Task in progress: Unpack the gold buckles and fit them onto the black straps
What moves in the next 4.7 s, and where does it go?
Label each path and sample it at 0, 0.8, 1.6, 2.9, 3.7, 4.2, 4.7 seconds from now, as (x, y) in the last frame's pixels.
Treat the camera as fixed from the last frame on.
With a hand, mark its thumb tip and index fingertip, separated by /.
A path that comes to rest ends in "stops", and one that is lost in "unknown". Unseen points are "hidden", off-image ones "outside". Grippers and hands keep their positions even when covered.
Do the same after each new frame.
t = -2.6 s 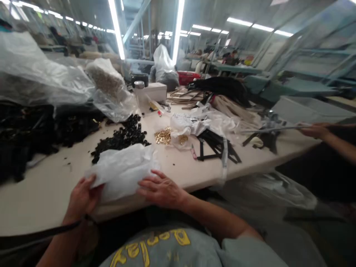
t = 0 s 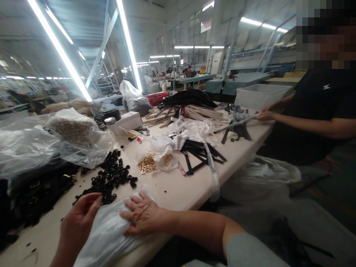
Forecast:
white paper buckle wrapper: (114, 226) (130, 216) stops
white paper buckle wrapper: hidden hidden hidden (164, 155) (164, 155) (150, 151) (153, 155)
white paper buckle wrapper: hidden hidden hidden (152, 174) (153, 173) (160, 174) (160, 174)
right hand: (122, 239)/(123, 217) (150, 142)/(153, 139) (148, 144)/(150, 142) (157, 175)/(155, 168) (157, 177)/(153, 166) (151, 149)/(147, 151) (151, 148)/(146, 152)

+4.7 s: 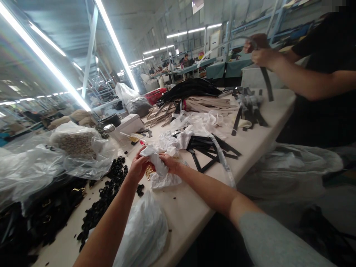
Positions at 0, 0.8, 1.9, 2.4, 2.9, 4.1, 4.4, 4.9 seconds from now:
white paper buckle wrapper: (155, 159) (146, 141) (155, 142) (147, 136) (147, 132) (142, 133) (136, 145) (111, 209)
left hand: (151, 157)/(148, 146) (139, 133)/(139, 140) (151, 136)/(149, 143) (137, 128)/(136, 130) (137, 121)/(139, 125) (116, 122)/(120, 121) (103, 146)/(107, 144) (70, 243)/(55, 234)
right hand: (152, 153)/(148, 157) (152, 155)/(151, 152) (160, 149)/(154, 156) (156, 157)/(156, 157) (163, 154)/(161, 153) (165, 146)/(162, 146) (175, 139)/(158, 146) (142, 194)/(139, 182)

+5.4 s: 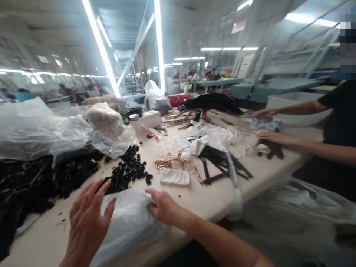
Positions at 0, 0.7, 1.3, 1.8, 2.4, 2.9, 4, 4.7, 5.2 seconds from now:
white paper buckle wrapper: (127, 217) (146, 206) (146, 206) (146, 206) (146, 206) (134, 197) (162, 191) stops
white paper buckle wrapper: (175, 177) (175, 177) (175, 177) (171, 171) (171, 171) hidden hidden (166, 149) (169, 142)
small clear plastic bag: (179, 159) (179, 159) (179, 159) (179, 159) (179, 159) (179, 159) (173, 149) (167, 155) (176, 158)
left hand: (114, 191)/(111, 174) (154, 173)/(156, 166) (152, 172)/(154, 166) (150, 170)/(152, 164) (141, 166)/(142, 159) unknown
right hand: (150, 201)/(144, 187) (177, 150)/(175, 146) (175, 149)/(174, 146) (170, 177)/(169, 167) (169, 171)/(165, 167) (141, 187)/(139, 175) (174, 149)/(175, 147) (169, 155)/(175, 159) (162, 160)/(168, 162)

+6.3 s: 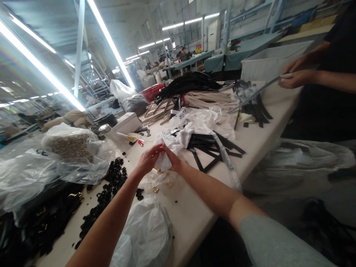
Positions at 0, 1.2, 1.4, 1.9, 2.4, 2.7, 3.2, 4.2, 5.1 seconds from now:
white paper buckle wrapper: (162, 158) (157, 155) (156, 155) (158, 155) (158, 153) (154, 147) (148, 139) (126, 135) (80, 232)
left hand: (160, 154)/(162, 145) (156, 147)/(153, 142) (154, 144)/(151, 141) (154, 141)/(152, 145) (153, 141)/(152, 144) (147, 132)/(147, 138) (139, 126)/(139, 134) unknown
right hand: (161, 144)/(152, 152) (157, 145)/(151, 156) (153, 153)/(153, 147) (164, 142)/(160, 149) unknown

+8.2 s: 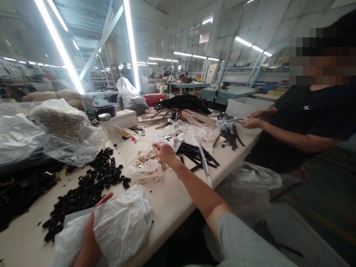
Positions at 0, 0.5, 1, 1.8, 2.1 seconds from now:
white paper buckle wrapper: hidden (161, 141) (158, 145) (146, 143) (145, 149)
left hand: (109, 204)/(112, 196) (111, 206)/(116, 197) (101, 217)/(109, 199) (144, 148)/(143, 149) (146, 148)/(145, 144)

